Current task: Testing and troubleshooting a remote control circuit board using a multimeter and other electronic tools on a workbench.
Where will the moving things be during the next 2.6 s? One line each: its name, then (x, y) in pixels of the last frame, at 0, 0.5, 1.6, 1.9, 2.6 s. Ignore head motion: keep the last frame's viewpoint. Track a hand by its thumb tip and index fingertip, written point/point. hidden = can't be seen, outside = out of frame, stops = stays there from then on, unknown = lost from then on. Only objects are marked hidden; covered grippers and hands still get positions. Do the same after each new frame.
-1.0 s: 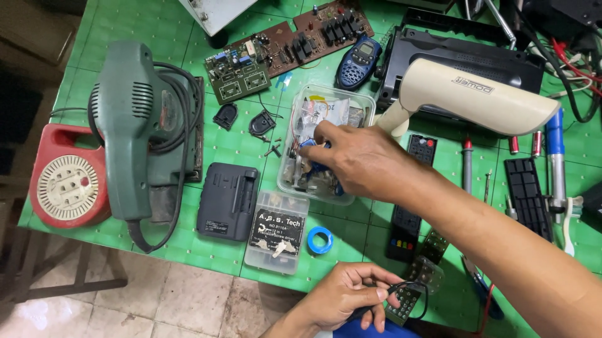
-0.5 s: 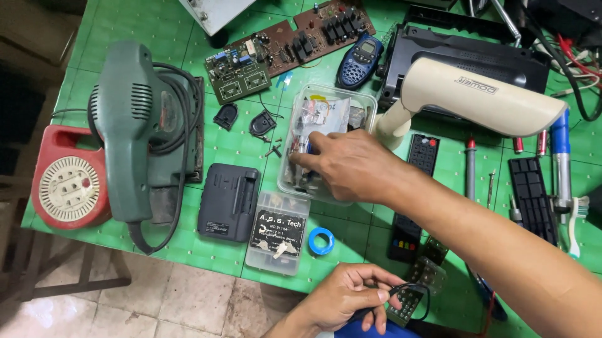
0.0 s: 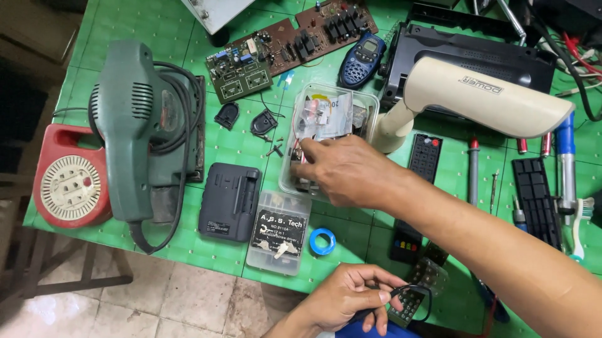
clear printed plastic bag of parts: (329, 115) (327, 111) (327, 109) (324, 107) (336, 94)
right hand: (319, 177)/(297, 171) (331, 170)/(342, 171) (334, 157)/(336, 159) (325, 151)/(326, 149) (331, 116)/(340, 121)

